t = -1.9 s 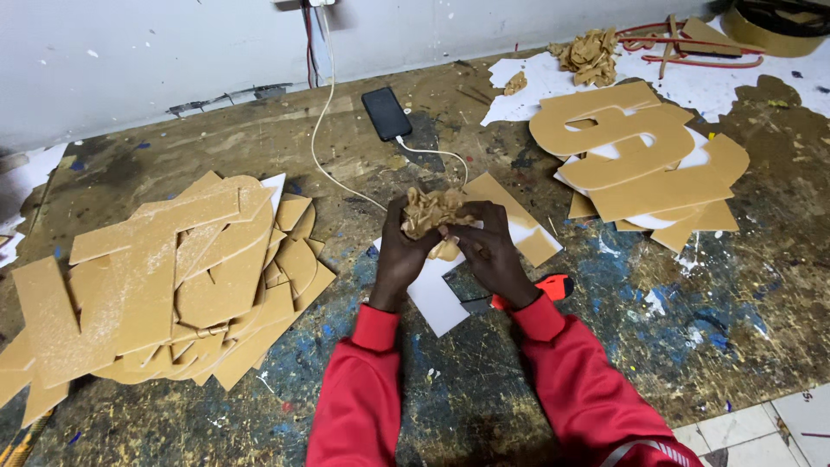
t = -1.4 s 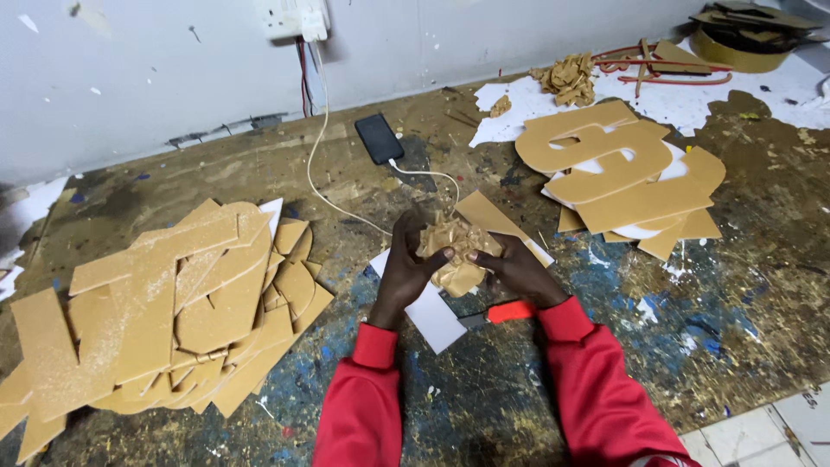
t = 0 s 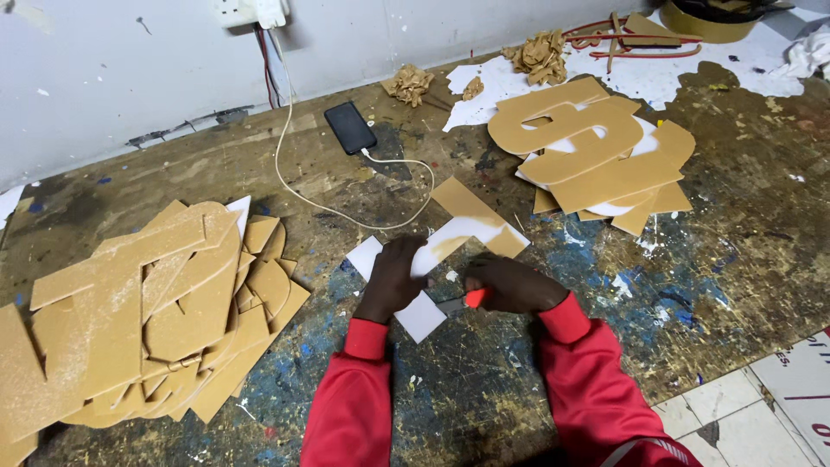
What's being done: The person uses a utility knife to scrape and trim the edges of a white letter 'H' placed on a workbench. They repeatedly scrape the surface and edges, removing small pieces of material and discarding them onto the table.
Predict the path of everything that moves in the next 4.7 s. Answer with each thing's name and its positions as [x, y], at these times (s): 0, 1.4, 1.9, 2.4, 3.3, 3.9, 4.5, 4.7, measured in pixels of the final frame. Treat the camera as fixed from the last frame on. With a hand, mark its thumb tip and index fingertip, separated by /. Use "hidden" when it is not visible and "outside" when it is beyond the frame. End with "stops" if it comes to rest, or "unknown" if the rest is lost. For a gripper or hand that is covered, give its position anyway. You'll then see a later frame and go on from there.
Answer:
white letter H: [433, 253] [380, 229] stops
orange utility knife: [495, 296] [517, 255] [521, 256] [517, 252] [515, 247] [515, 251] stops
strip of brown backing paper: [464, 204] [428, 199] stops
left hand: [433, 280]/[426, 241] [446, 266]/[446, 260] [440, 266]/[452, 266] [442, 266]/[451, 267] [439, 268]/[454, 268] [440, 267]/[454, 267] [452, 262]/[450, 262] [452, 264]/[449, 264]
right hand: [475, 308]/[464, 281] [486, 262]/[466, 252] [487, 272]/[474, 269] [485, 272]/[471, 268] [484, 269]/[470, 268] [491, 271]/[470, 263] [487, 262]/[473, 257] [486, 260]/[470, 254]

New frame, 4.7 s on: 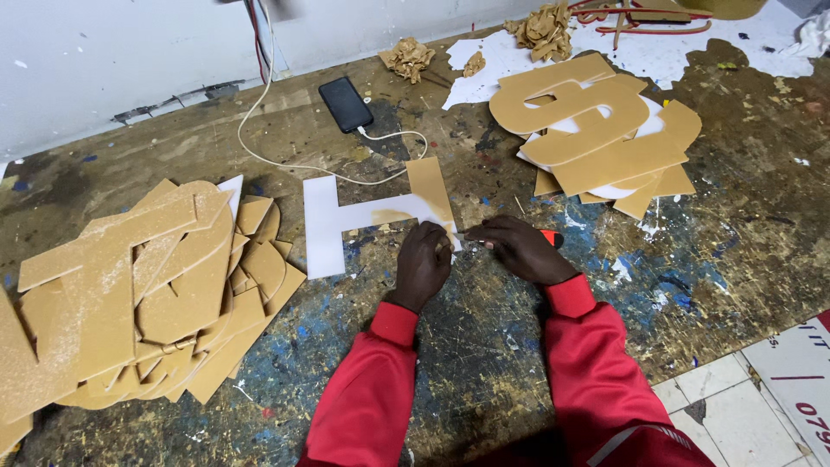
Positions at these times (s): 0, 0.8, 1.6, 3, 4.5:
left hand: [450, 247]/[447, 247] [442, 248]/[438, 231] [423, 224]/[423, 226] [425, 258]/[440, 254] [440, 251]/[440, 248]
right hand: [485, 243]/[468, 237] [483, 244]/[466, 233] [483, 244]/[467, 233] [487, 260]/[467, 254] [485, 254]/[459, 246]

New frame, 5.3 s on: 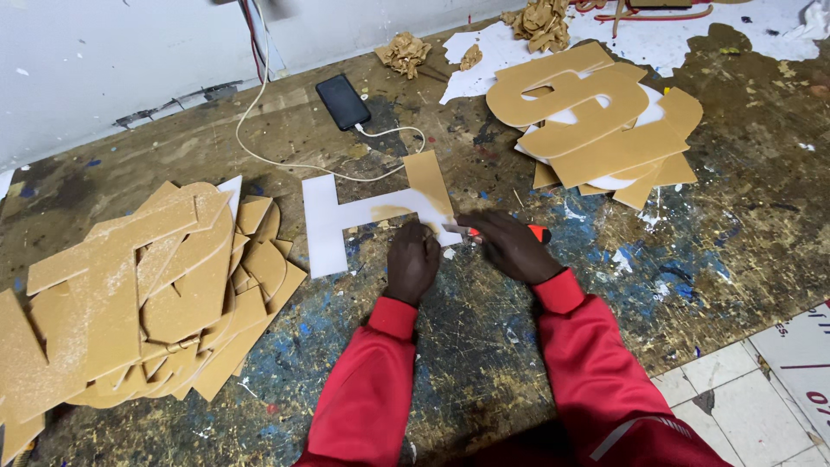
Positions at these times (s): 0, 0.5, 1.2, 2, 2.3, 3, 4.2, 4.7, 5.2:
white letter H: [377, 209] [376, 207] [373, 204] [373, 208] [372, 207] [366, 209] [362, 213] stops
orange utility knife: [503, 233] [489, 236] [492, 241] [491, 244] [491, 244] [490, 245] [499, 236] [503, 241] [502, 242]
left hand: [431, 240]/[429, 240] [418, 229]/[422, 231] [414, 230]/[415, 224] [424, 236]/[416, 229] [415, 236]/[418, 230] [409, 222]/[400, 222] [356, 211]/[357, 228] [414, 229]/[425, 212] [430, 245]/[438, 227]
right hand: [472, 241]/[457, 222] [461, 240]/[448, 215] [464, 252]/[450, 242] [461, 256]/[453, 252] [460, 255]/[454, 253] [457, 257]/[451, 253] [472, 245]/[460, 240] [473, 253]/[460, 246] [475, 258]/[458, 243]

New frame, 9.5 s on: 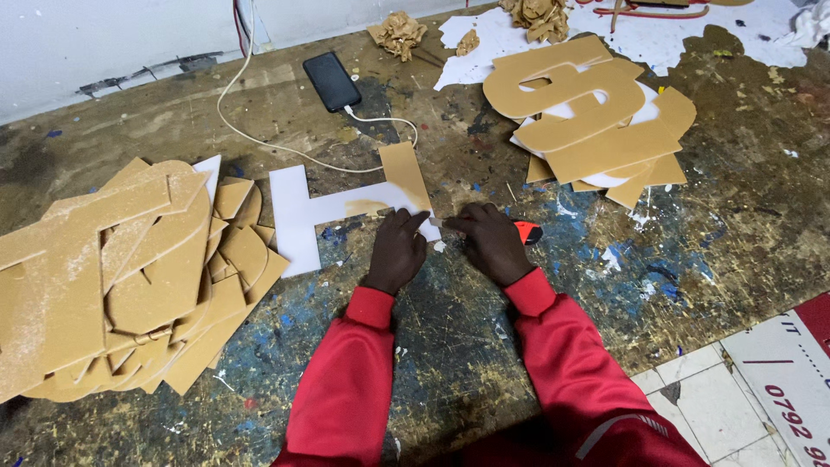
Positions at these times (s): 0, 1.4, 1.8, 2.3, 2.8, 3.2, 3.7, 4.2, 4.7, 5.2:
orange utility knife: [498, 230] [493, 226] [495, 226] [494, 225] [493, 224] [492, 223] [478, 228] [480, 232] [498, 229] [497, 225]
left hand: [422, 237]/[430, 217] [421, 236]/[428, 210] [421, 235]/[426, 211] [422, 235]/[429, 212] [422, 236]/[430, 208] [421, 233]/[427, 199] [400, 212]/[416, 201] [394, 213]/[403, 212] [429, 222]/[421, 207] [434, 226]/[428, 206]
right hand: [465, 244]/[450, 227] [471, 242]/[451, 222] [471, 243]/[455, 227] [468, 245]/[454, 226] [468, 241]/[452, 221] [467, 236]/[451, 219] [458, 240]/[432, 224] [459, 242]/[438, 233] [471, 244]/[451, 225] [465, 244]/[450, 221]

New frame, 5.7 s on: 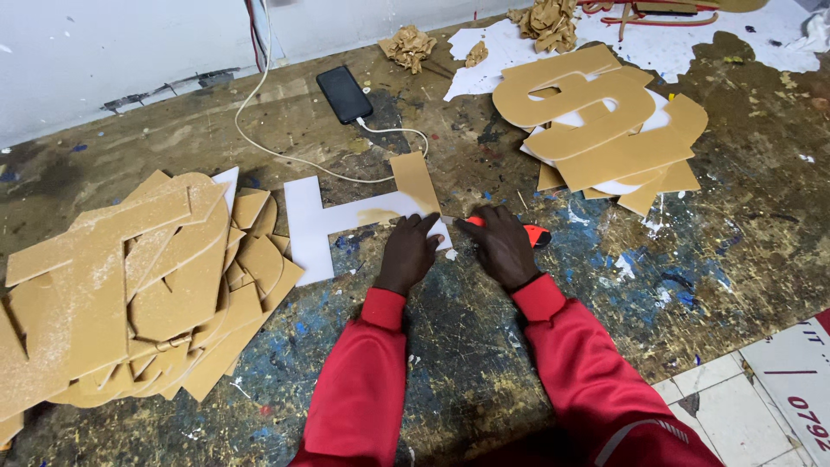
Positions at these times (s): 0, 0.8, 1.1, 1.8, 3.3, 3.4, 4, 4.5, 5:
white letter H: [363, 211] [364, 217] [364, 218] [365, 217] [370, 244] stops
strip of brown backing paper: [412, 178] [412, 178] [412, 178] [420, 184] [434, 219] [433, 220] [437, 214] [488, 178] [427, 237]
left hand: [443, 236]/[438, 215] [441, 251]/[441, 229] [441, 251]/[441, 227] [437, 223]/[436, 226] [428, 260]/[420, 215] [429, 262]/[421, 216] [430, 264]/[424, 216] [432, 260]/[429, 219] [425, 211]/[431, 197]
right hand: [478, 247]/[458, 227] [488, 243]/[465, 233] [485, 242]/[461, 231] [488, 239]/[470, 229] [444, 226]/[440, 229] [444, 222]/[441, 227] [472, 204]/[465, 206] [512, 184]/[505, 193] [427, 237]/[421, 229]

